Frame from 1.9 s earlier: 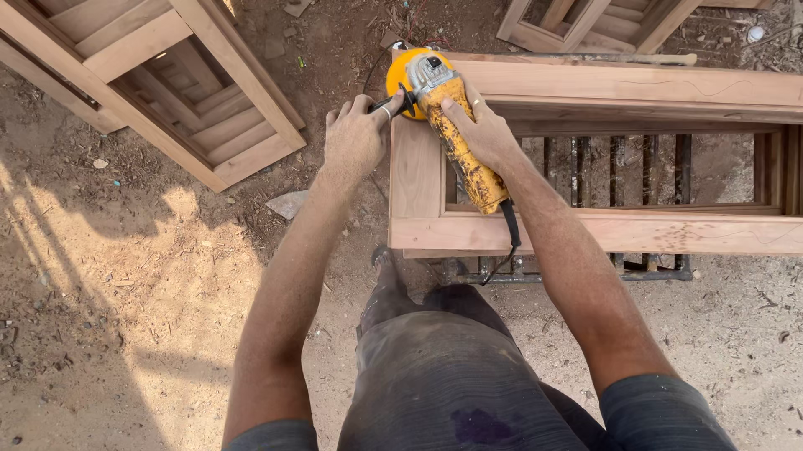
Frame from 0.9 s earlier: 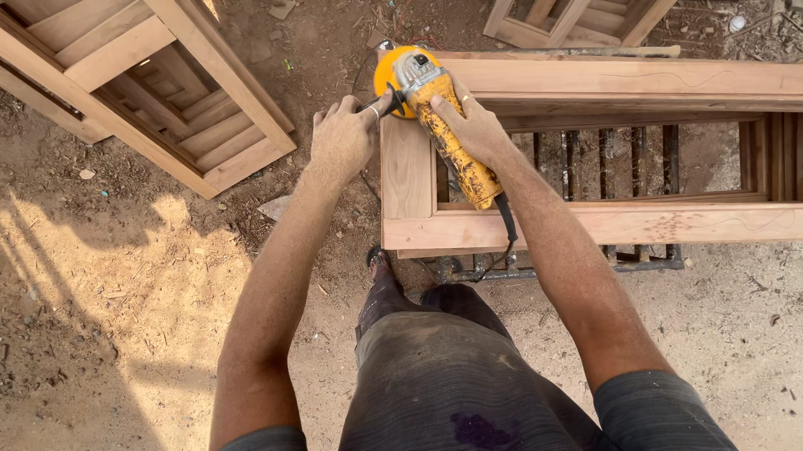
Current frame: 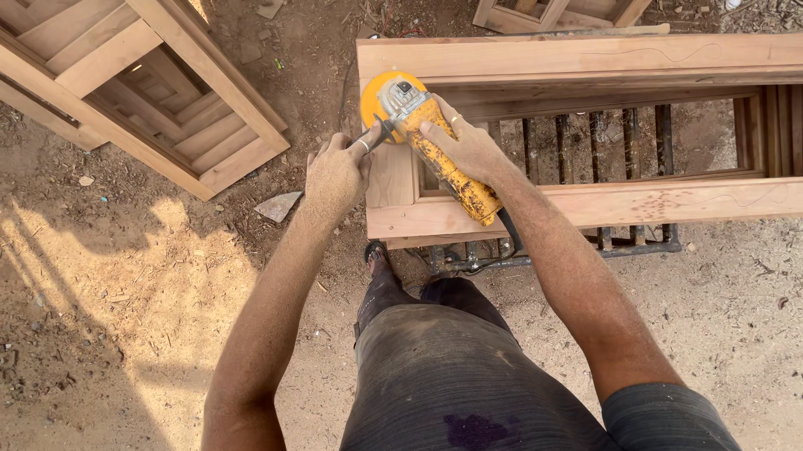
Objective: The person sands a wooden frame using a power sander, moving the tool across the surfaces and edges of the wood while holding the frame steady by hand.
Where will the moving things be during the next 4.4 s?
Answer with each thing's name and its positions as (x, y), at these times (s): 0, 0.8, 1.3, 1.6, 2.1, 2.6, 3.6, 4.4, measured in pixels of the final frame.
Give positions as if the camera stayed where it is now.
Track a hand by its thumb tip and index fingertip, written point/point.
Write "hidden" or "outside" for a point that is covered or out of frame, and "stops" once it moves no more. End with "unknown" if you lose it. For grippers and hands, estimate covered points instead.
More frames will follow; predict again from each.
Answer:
yellow angle grinder sander: (430, 138) (412, 197) (423, 267) (512, 285) (652, 277) (776, 294) (453, 266) (555, 269)
left hand: (366, 160)/(377, 127) (352, 224)/(358, 193) (364, 306)/(371, 273) (447, 306)/(465, 275) (583, 278)/(611, 249) (722, 261)/(767, 242) (391, 286)/(404, 248) (484, 283)/(507, 249)
right hand: (425, 126)/(440, 95) (404, 192)/(420, 152) (418, 272)/(434, 235) (517, 285)/(534, 243) (662, 273)/(677, 240) outside/(801, 260) (455, 264)/(477, 227) (563, 269)/(578, 231)

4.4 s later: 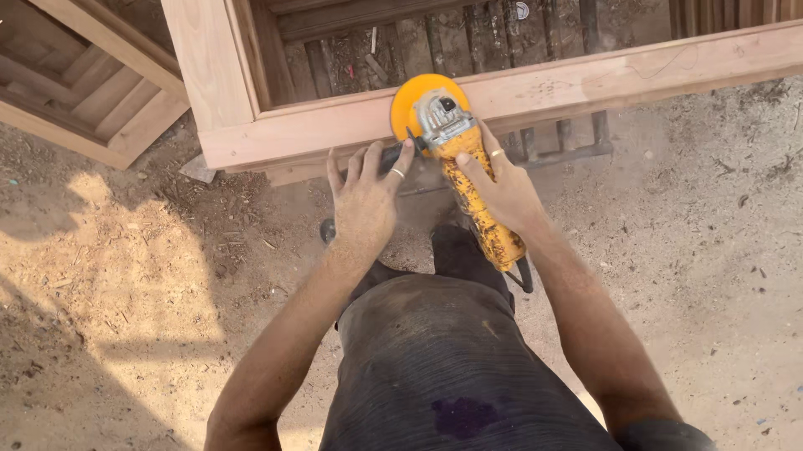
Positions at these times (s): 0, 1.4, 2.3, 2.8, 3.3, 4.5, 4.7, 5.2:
yellow angle grinder sander: (462, 163) (423, 156) (280, 29) (392, 15) outside (761, 7) (750, 20) (745, 139)
left hand: (393, 189)/(408, 146) (363, 194)/(369, 155) (212, 50)/(218, 12) (320, 34)/outside outside outside (664, 6)/outside (673, 105)/(729, 88)
right hand: (466, 160)/(487, 122) (424, 154)/(444, 138) (249, 4)/outside outside outside outside outside (769, 122)/(779, 113)

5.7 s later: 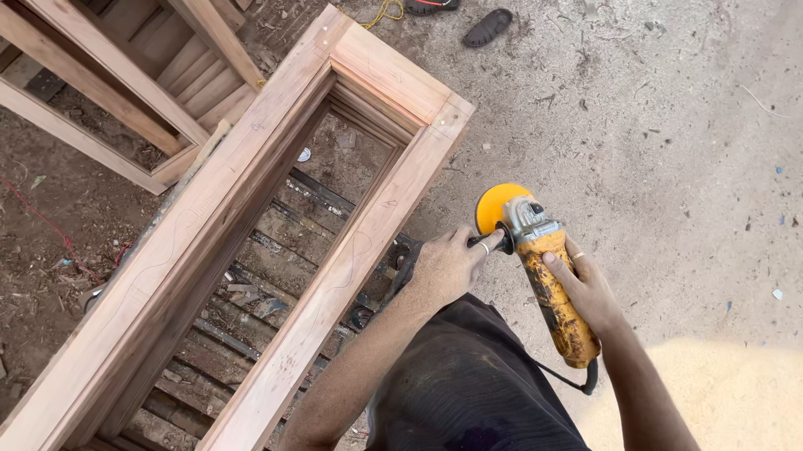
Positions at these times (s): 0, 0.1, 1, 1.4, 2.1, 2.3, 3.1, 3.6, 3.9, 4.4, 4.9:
yellow angle grinder sander: (542, 264) (546, 265) (443, 156) (354, 101) (364, 109) (362, 120) (418, 151) (471, 172) (489, 193) (498, 180) (377, 105)
left hand: (477, 265)/(498, 232) (483, 266)/(502, 233) (384, 171)/(395, 143) (300, 112)/(303, 82) (308, 122)/(311, 93) (307, 137)/(311, 107) (362, 170)/(368, 136) (417, 190)/(424, 157) (430, 219)/(443, 181) (438, 201)/(453, 166) (322, 124)/(327, 92)
right hand: (546, 261)/(562, 240) (553, 260)/(559, 239) (440, 145)/(455, 117) (341, 84)/(360, 54) (352, 94)/(369, 64) (352, 107)/(368, 75) (412, 140)/(426, 111) (472, 165)/(483, 137) (490, 186)/(496, 156) (498, 174)/(511, 151) (367, 88)/(382, 55)

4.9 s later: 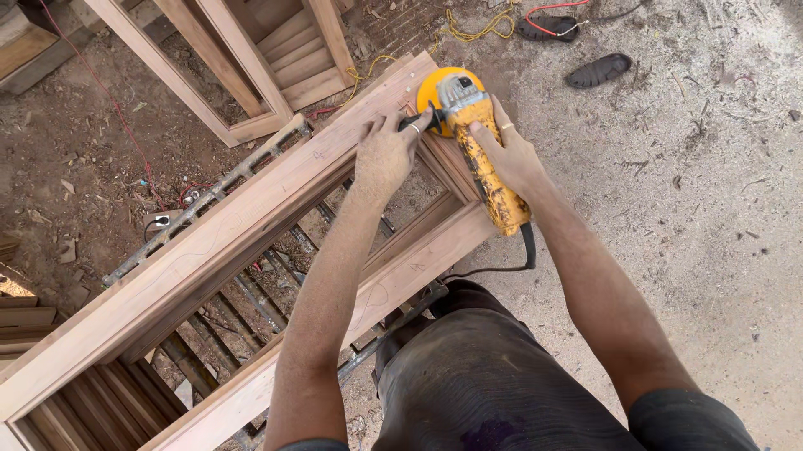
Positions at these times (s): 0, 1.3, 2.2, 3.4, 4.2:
yellow angle grinder sander: (474, 140) (487, 163) (566, 254) (474, 131) (286, 211)
left hand: (413, 141)/(429, 113) (423, 165)/(438, 132) (491, 259)/(515, 224) (409, 136)/(430, 101) (242, 259)/(236, 232)
right hand: (471, 124)/(496, 91) (481, 149)/(504, 119) (566, 247)/(589, 217) (469, 114)/(495, 84) (274, 219)/(284, 172)

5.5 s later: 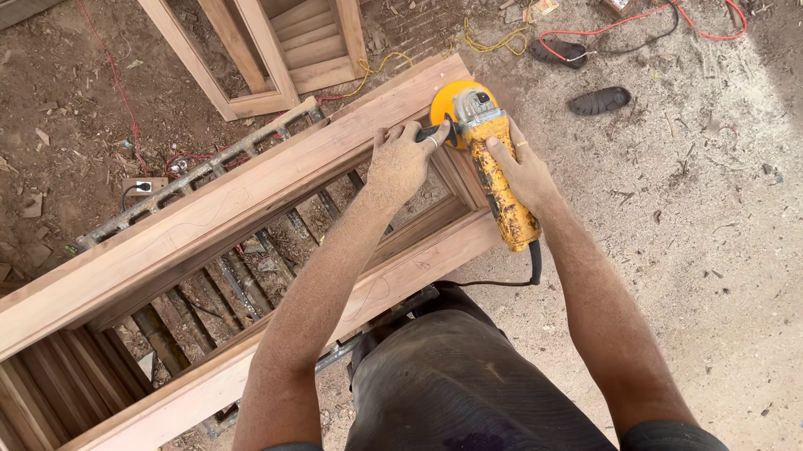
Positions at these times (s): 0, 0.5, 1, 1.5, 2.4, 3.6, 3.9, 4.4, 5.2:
yellow angle grinder sander: (489, 153) (515, 181) (543, 211) (576, 259) (573, 273) (478, 121) (545, 207) (589, 290) (465, 296)
left hand: (420, 157)/(448, 124) (450, 183)/(478, 149) (477, 209)/(504, 180) (503, 254)/(538, 228) (501, 270)/(536, 236) (418, 110)/(437, 83) (477, 192)/(505, 169) (516, 273)/(554, 248) (405, 311)/(421, 277)
right hand: (492, 141)/(511, 118) (520, 169)/(537, 146) (549, 205)/(567, 181) (584, 253)/(596, 229) (574, 263)/(597, 236) (476, 107)/(506, 83) (545, 196)/(577, 170) (596, 279)/(620, 255) (470, 295)/(475, 256)

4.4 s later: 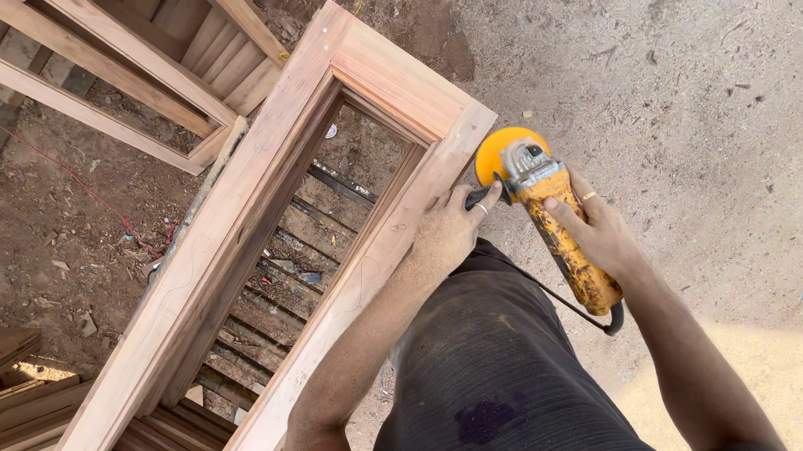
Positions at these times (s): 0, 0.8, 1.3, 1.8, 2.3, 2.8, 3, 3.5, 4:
yellow angle grinder sander: (551, 210) (427, 269) (260, 414) (301, 363) (435, 247) (539, 179) (510, 192) (283, 404) (349, 344)
left hand: (477, 222)/(502, 183) (382, 304)/(380, 268) outside/(223, 441) (284, 417)/(261, 395) (393, 299)/(380, 263) (473, 190)/(487, 158) (456, 212)/(466, 174) outside/(249, 439) (335, 394)/(310, 372)
right hand: (549, 198)/(572, 161) (428, 268)/(421, 226) (245, 440)/(237, 375) (296, 396)/(281, 327) (433, 259)/(434, 195) (540, 176)/(536, 133) (515, 187)/(505, 144) (278, 424)/(261, 365) (346, 358)/(336, 300)

